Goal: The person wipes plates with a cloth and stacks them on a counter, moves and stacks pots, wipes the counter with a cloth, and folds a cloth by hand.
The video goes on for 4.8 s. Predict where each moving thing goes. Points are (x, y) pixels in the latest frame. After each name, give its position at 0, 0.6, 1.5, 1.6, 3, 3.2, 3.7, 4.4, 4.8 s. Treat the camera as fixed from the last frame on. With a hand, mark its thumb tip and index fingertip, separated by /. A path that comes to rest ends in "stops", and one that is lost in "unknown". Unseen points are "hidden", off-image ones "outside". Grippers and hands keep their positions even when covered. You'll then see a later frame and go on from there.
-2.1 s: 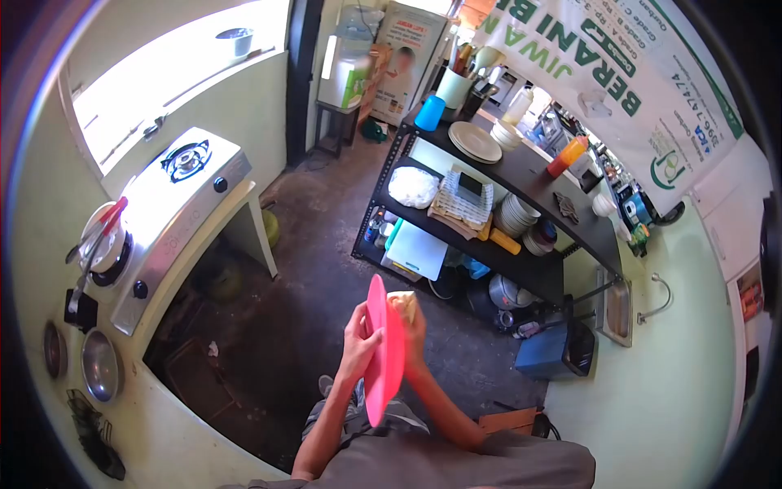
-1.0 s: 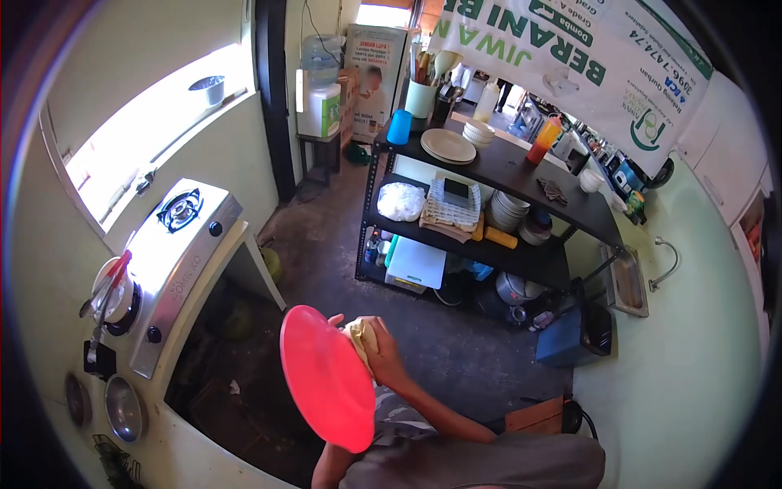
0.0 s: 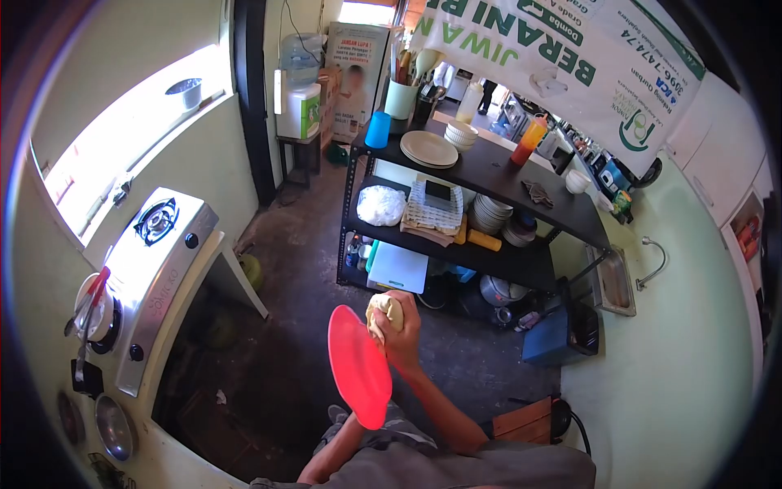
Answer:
pink plastic plate: (359, 367) (383, 292) (430, 226) (438, 226) hidden hidden hidden hidden hidden
pale yellow cloth: (384, 314) (410, 268) (463, 223) (474, 225) (492, 150) (494, 154) (502, 167) (494, 165) (514, 153)
left hand: (386, 350)/(391, 343) (379, 279)/(375, 274) (427, 208)/(417, 214) (433, 208)/(423, 215) unknown
right hand: (380, 311)/(385, 301) (403, 263)/(406, 259) (464, 218)/(459, 216) (477, 219)/(471, 216) (491, 154)/(492, 147) (492, 160)/(492, 151) (503, 166)/(501, 166) (496, 174)/(491, 165) (511, 145)/(509, 150)

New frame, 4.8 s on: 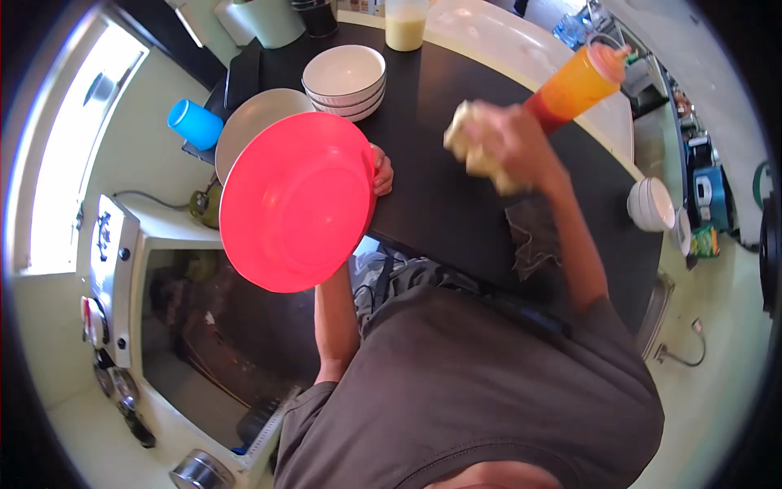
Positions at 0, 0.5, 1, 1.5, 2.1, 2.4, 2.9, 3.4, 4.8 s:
pink plastic plate: hidden hidden hidden (299, 211) (423, 196) (424, 200) (419, 201) (409, 202) (421, 216)
pale yellow cloth: (478, 144) (435, 174) (464, 154) (441, 177) (548, 187) (558, 186) (521, 140) (510, 150) (509, 159)
right hand: (467, 126)/(473, 129) (419, 196)/(421, 174) (470, 139)/(477, 141) (415, 194)/(430, 185) (591, 158)/(565, 160) (609, 160)/(581, 154) (540, 131)/(542, 124) (487, 173)/(487, 154) (473, 198)/(487, 175)

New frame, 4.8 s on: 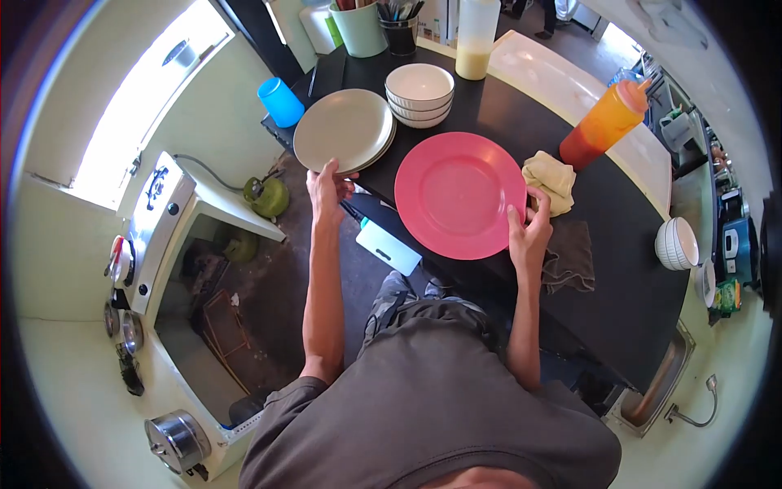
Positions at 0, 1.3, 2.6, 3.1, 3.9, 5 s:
pink plastic plate: (461, 196) (461, 196) (461, 196) (461, 196) (468, 204) (394, 223)
stack of beige plates: (345, 131) (338, 150) (480, 186) (477, 180) (467, 187) (384, 215)
left hand: (332, 156)/(333, 161) (314, 161)/(313, 158) (439, 186)/(404, 183) (441, 192)/(406, 180) (441, 205)/(402, 168) (343, 209)/(357, 212)
right hand: (514, 207)/(527, 188) (369, 139)/(388, 127) (507, 212)/(522, 198) (507, 212)/(529, 194) (504, 219)/(527, 200) (449, 190)/(472, 180)

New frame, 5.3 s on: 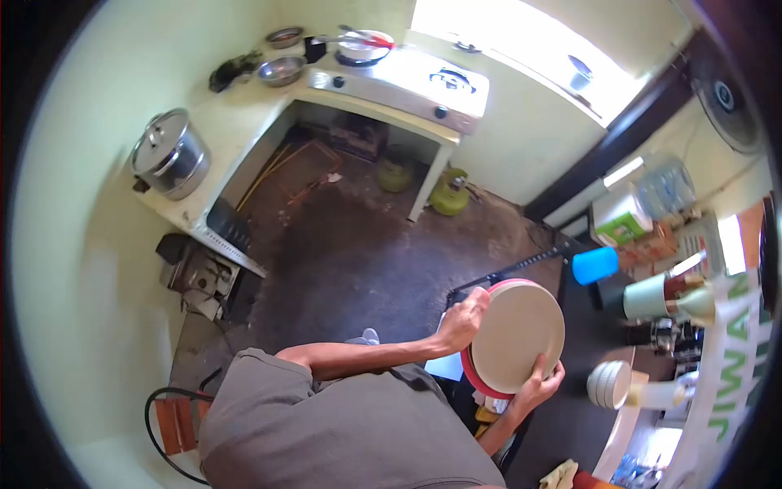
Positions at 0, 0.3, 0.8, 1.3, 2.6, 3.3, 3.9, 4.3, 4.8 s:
pink plastic plate: (510, 341) (430, 253) (317, 130) (270, 115) (202, 107) stops
stack of beige plates: (517, 339) (439, 251) (323, 130) (272, 116) (201, 105) (200, 104) hidden hidden hidden
steel stockpot with lid: (171, 155) (171, 155) (171, 155) (171, 155) (171, 155) (171, 155) (164, 163) (183, 149) (191, 227)
left hand: (483, 295)/(482, 303) (382, 226)/(391, 236) (278, 136)/(284, 141) (250, 126)/(247, 128) (190, 119)/(182, 125) (215, 118)/(208, 126) (159, 174)/(160, 179) (172, 172)/(174, 171) (223, 252)/(222, 259)
right hand: (545, 354)/(553, 358) (478, 259)/(489, 256) (353, 120)/(362, 116) (297, 105)/(300, 100) (215, 92)/(215, 92) (228, 102)/(229, 100) (146, 130)/(147, 134) (163, 111)/(166, 113) (141, 193)/(145, 201)

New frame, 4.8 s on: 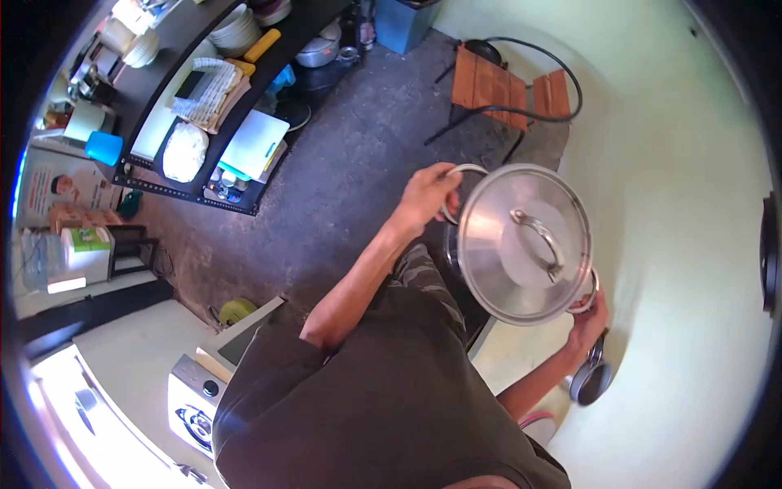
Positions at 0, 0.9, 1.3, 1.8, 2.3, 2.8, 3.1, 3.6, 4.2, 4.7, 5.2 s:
steel stockpot with lid: (520, 244) (357, 90) (319, 79) (312, 71) stops
left hand: (457, 174)/(462, 175) (314, 99)/(314, 107) (286, 97)/(290, 101) (280, 87)/(286, 88) (281, 86)/(278, 100) (344, 86)/(338, 76) (373, 86)/(373, 84) (464, 167)/(466, 171) (576, 332)/(586, 332) (577, 358)/(577, 345) (573, 357)/(577, 351)
right hand: (600, 291)/(593, 284) (396, 64)/(396, 70) (344, 50)/(347, 54) (330, 49)/(331, 45) (339, 59)/(344, 55) (401, 109)/(400, 111) (408, 141)/(414, 141) (415, 234)/(413, 231) (456, 326)/(459, 323) (487, 370)/(487, 366) (501, 373)/(502, 368)

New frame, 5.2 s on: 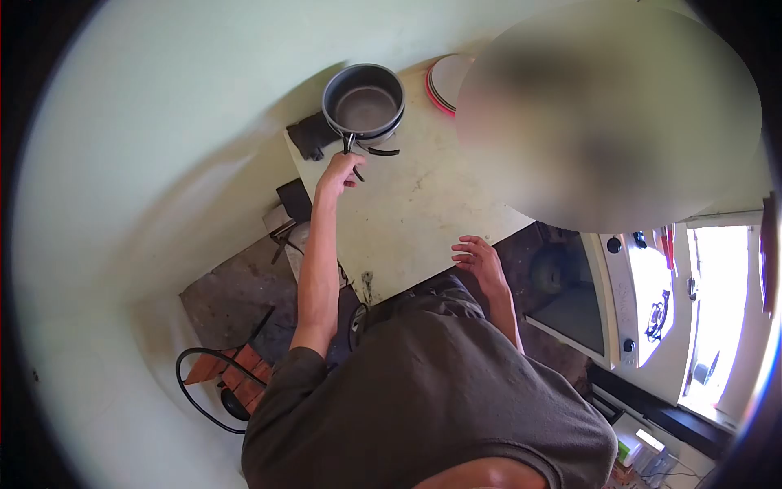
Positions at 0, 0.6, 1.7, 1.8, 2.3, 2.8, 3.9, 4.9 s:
nested dark saucepans: (364, 105) (396, 148) (435, 232) (454, 288) (401, 481) (390, 479) (429, 453) (431, 452)
left hand: (365, 160)/(355, 164) (396, 217)/(393, 214) (401, 271)/(406, 270) (406, 313)/(411, 313) (369, 458)/(377, 454) (362, 454)/(385, 449) (401, 431)/(405, 428) (402, 424)/(405, 420)
right hand: (470, 243)/(461, 240) (414, 212)/(413, 194) (441, 346)/(440, 330) (438, 376)/(439, 361) (388, 464)/(393, 449) (381, 455)/(385, 452) (416, 440)/(418, 439) (418, 440)/(422, 439)

